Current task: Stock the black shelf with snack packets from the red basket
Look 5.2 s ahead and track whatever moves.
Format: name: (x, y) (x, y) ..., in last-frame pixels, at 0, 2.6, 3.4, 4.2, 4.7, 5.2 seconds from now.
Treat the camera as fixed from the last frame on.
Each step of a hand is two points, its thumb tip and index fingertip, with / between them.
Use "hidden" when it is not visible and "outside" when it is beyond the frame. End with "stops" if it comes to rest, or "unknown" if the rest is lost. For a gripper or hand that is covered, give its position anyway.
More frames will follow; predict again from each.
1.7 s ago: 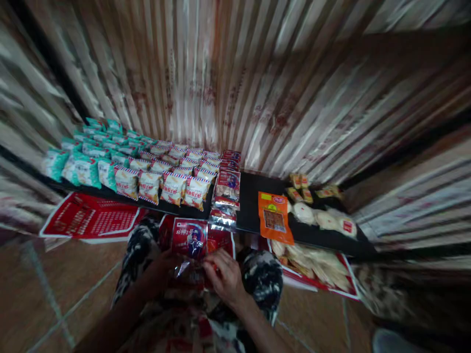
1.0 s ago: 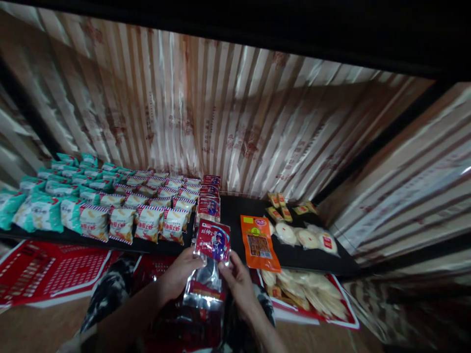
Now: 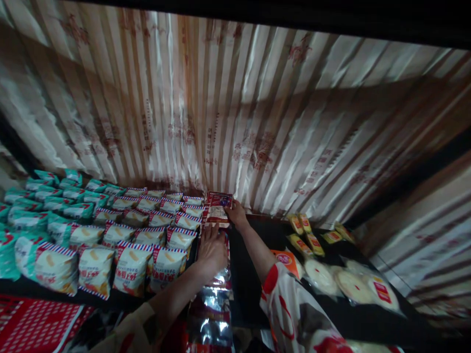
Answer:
left hand: (225, 250)/(225, 234) outside outside outside outside outside
right hand: (226, 206)/(228, 199) outside outside outside outside outside

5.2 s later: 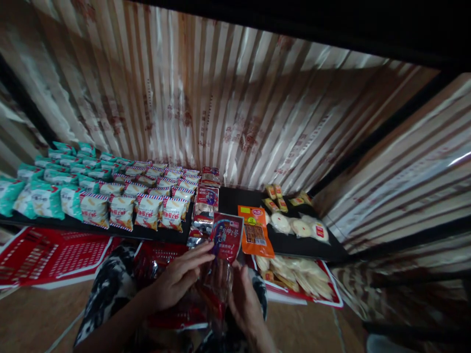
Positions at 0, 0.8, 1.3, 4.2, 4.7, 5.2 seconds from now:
red and silver snack packet: (221, 259) (216, 224) (214, 181) (211, 175) stops
left hand: (200, 271)/(216, 258) (202, 215)/(209, 213) (212, 199)/(213, 189) (175, 276)/(176, 276) unknown
right hand: (238, 266)/(222, 254) (223, 220)/(229, 210) (218, 181)/(219, 177) unknown

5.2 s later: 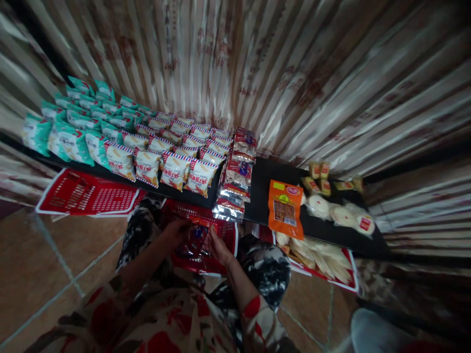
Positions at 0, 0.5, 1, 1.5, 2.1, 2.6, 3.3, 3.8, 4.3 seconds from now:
red and silver snack packet: (196, 241) (213, 250) (260, 201) (250, 168) (246, 160) (245, 152) (244, 151) (244, 151) (241, 153)
left hand: (192, 224)/(193, 222) (211, 222)/(211, 209) (247, 222)/(249, 202) (244, 183)/(249, 173) (243, 179)/(244, 175) (248, 171)/(251, 160) (246, 167)/(244, 156) stops
right hand: (212, 226)/(197, 233) (225, 240)/(217, 238) (272, 201)/(270, 201) (260, 167)/(263, 160) (257, 160)/(255, 157) (257, 160)/(254, 156) (255, 154)/(254, 150) (256, 155)/(256, 150) (238, 143)/(237, 139)

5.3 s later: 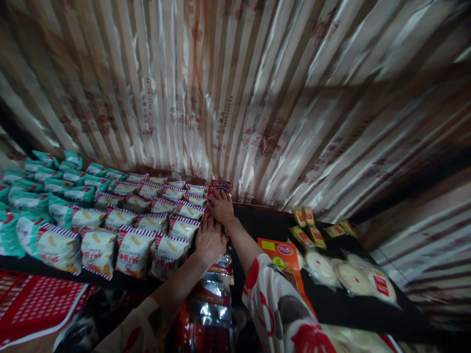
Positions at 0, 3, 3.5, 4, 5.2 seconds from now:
red and silver snack packet: hidden outside outside outside (216, 252)
left hand: (223, 234)/(220, 221) (160, 342)/(161, 337) outside outside (206, 284)/(196, 264)
right hand: (209, 204)/(208, 199) (163, 341)/outside outside outside (228, 240)/(235, 225)

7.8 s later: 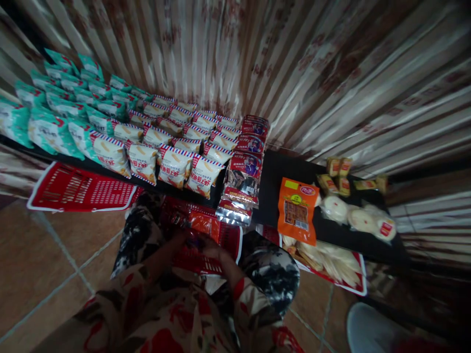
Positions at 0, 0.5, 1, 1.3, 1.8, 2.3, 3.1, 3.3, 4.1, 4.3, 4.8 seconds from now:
red and silver snack packet: hidden (199, 234) (223, 227) (252, 236) (264, 219) (279, 204) (259, 195) (250, 178) (238, 170) stops

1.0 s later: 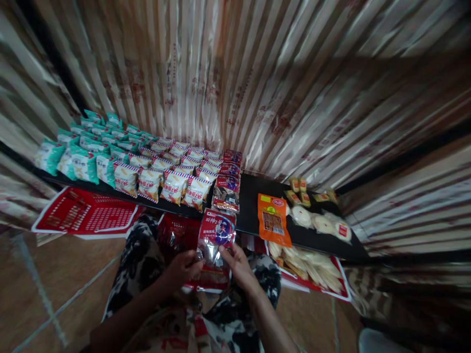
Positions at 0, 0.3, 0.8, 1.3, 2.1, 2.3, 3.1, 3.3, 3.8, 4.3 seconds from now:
red and silver snack packet: (215, 242) (241, 249) (249, 232) (259, 218) (243, 212) (234, 197) (225, 192) (224, 192) (223, 193) (219, 193)
right hand: (221, 247)/(215, 244) (247, 249)/(246, 239) (260, 225)/(266, 215) (265, 205)/(266, 204) (254, 194)/(257, 193) (243, 183)/(245, 181) (234, 181)/(236, 174) (232, 182)/(236, 176) (222, 186)/(225, 180) (226, 183)/(227, 178)

